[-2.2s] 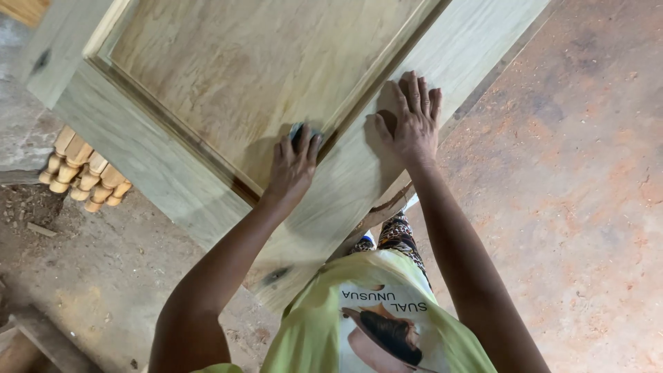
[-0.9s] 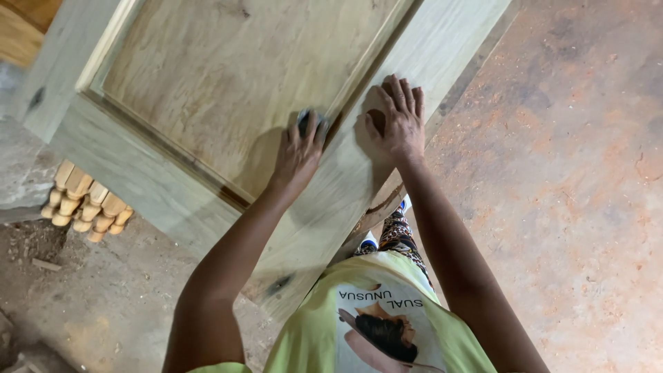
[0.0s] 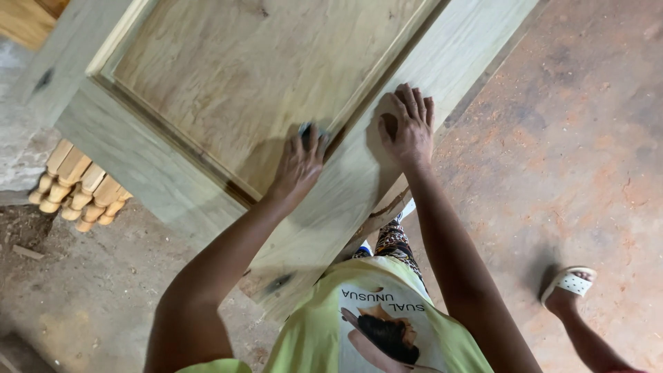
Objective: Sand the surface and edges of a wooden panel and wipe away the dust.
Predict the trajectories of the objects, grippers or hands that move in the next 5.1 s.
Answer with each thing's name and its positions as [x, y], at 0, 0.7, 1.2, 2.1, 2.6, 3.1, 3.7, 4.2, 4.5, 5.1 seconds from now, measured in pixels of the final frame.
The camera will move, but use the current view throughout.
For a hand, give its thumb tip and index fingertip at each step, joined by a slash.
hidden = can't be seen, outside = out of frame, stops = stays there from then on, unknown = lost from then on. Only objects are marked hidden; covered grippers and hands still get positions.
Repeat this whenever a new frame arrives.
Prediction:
small folded piece of sandpaper: [308, 132] [274, 159] [247, 194] [313, 165] [290, 177] [289, 189] [281, 200] [290, 194] [289, 197] [298, 197]
left hand: [317, 147]/[321, 135] [278, 192]/[292, 162] [253, 215]/[264, 195] [333, 197]/[320, 178] [245, 295]/[226, 301] [242, 295]/[225, 300] [242, 300]/[228, 305] stops
right hand: [378, 120]/[391, 94] [375, 116]/[389, 89] [376, 116]/[389, 89] [309, 170]/[302, 155] [294, 187]/[290, 176] [292, 191]/[292, 183] [282, 203]/[284, 196] [291, 195]/[289, 190] [291, 200]/[289, 196] [299, 195]/[300, 192]

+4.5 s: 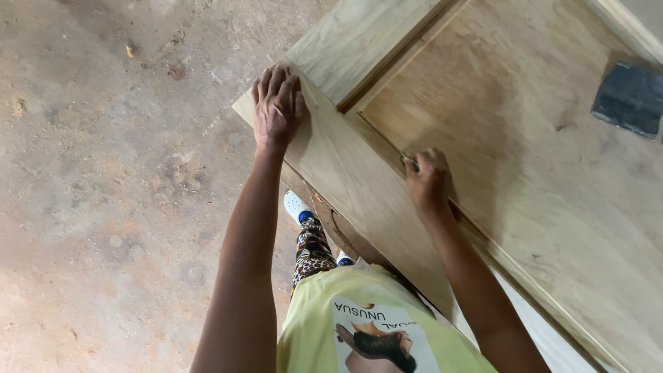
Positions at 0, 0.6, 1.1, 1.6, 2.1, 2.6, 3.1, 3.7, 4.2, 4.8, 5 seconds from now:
small folded piece of sandpaper: [410, 161] [409, 170] [358, 116] [417, 172] [360, 116] [426, 176] [439, 175] [396, 137] [375, 115] [406, 146] [378, 119]
right hand: [406, 161]/[412, 161] [410, 172]/[416, 174] [359, 117]/[361, 118] [416, 174]/[422, 176] [361, 119]/[365, 118] [420, 175]/[431, 179] [427, 178]/[443, 179] [386, 142]/[401, 141] [365, 121]/[378, 115] [394, 150]/[412, 152] [368, 127]/[385, 124]

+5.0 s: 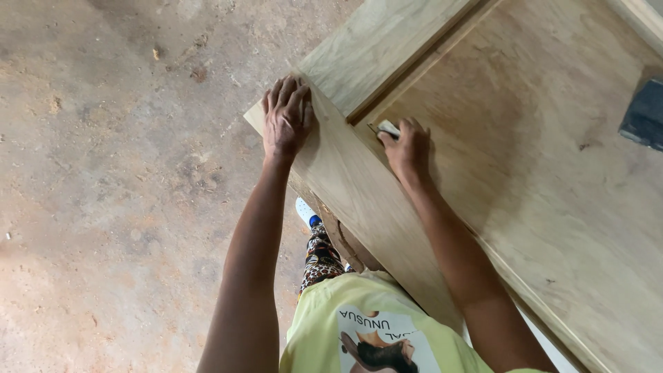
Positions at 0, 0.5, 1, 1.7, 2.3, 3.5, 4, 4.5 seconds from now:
small folded piece of sandpaper: [390, 130] [407, 149] [452, 193] [373, 120] [469, 231] [435, 192] [445, 199] [370, 122]
right hand: [380, 137]/[396, 134] [399, 156]/[414, 152] [441, 197]/[459, 198] [366, 126]/[380, 126] [467, 226]/[475, 235] [435, 191]/[442, 199] [444, 196]/[453, 203] [366, 125]/[378, 126]

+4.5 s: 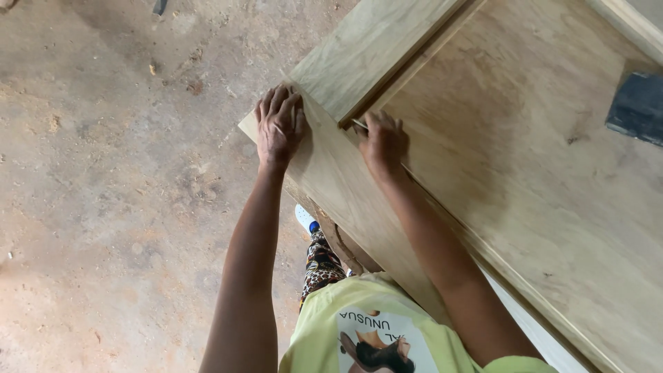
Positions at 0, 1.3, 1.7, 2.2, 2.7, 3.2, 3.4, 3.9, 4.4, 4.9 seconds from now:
small folded piece of sandpaper: [360, 124] [384, 140] [385, 137] [487, 232] [398, 158] [383, 146] [468, 215] [508, 244] [466, 215] [400, 154]
right hand: [356, 128]/[368, 128] [375, 146]/[392, 137] [379, 144]/[392, 136] [472, 227]/[491, 235] [390, 154]/[401, 158] [378, 147]/[390, 148] [450, 208]/[468, 215] [492, 248]/[513, 253] [453, 215]/[472, 219] [391, 159]/[407, 156]

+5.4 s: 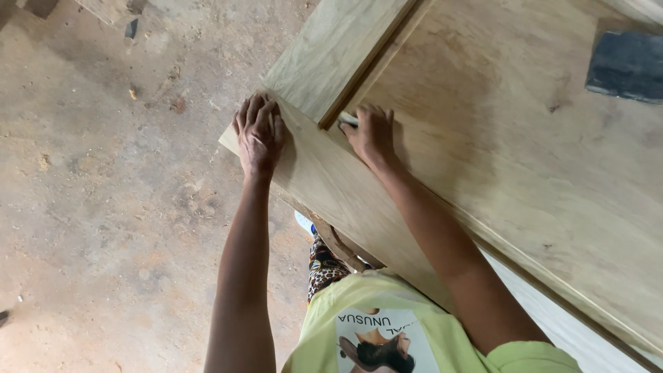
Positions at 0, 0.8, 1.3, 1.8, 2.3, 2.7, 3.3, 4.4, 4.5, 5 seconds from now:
small folded piece of sandpaper: [349, 120] [432, 181] [347, 121] [448, 197] [543, 253] [580, 278] [572, 302] [515, 215] [519, 217] [515, 221]
left hand: [279, 118]/[273, 103] [279, 118]/[273, 103] [277, 118]/[271, 103] [297, 115]/[291, 98] [404, 156]/[415, 107] [403, 143]/[421, 112] [473, 178]/[507, 138] [450, 176]/[479, 144] [447, 175]/[474, 144] [377, 159]/[373, 136]
right hand: [343, 126]/[355, 118] [418, 184]/[437, 182] [340, 127]/[351, 116] [437, 197]/[455, 195] [534, 238]/[544, 253] [580, 259]/[581, 274] [575, 284]/[570, 296] [508, 216]/[516, 216] stops

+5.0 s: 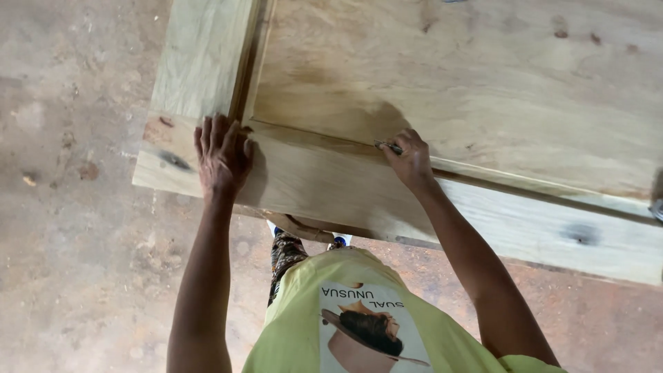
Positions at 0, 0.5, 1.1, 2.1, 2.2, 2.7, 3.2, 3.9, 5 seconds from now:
small folded piece of sandpaper: [391, 147] [346, 136] [402, 147] [302, 132] [310, 135] [433, 156] [373, 146] [340, 143] [358, 148]
right hand: [381, 147]/[389, 145] [340, 139]/[352, 138] [395, 152]/[405, 147] [301, 136]/[309, 132] [308, 140]/[314, 135] [423, 159]/[434, 157] [366, 149]/[376, 145] [335, 146]/[341, 144] [352, 149]/[362, 147]

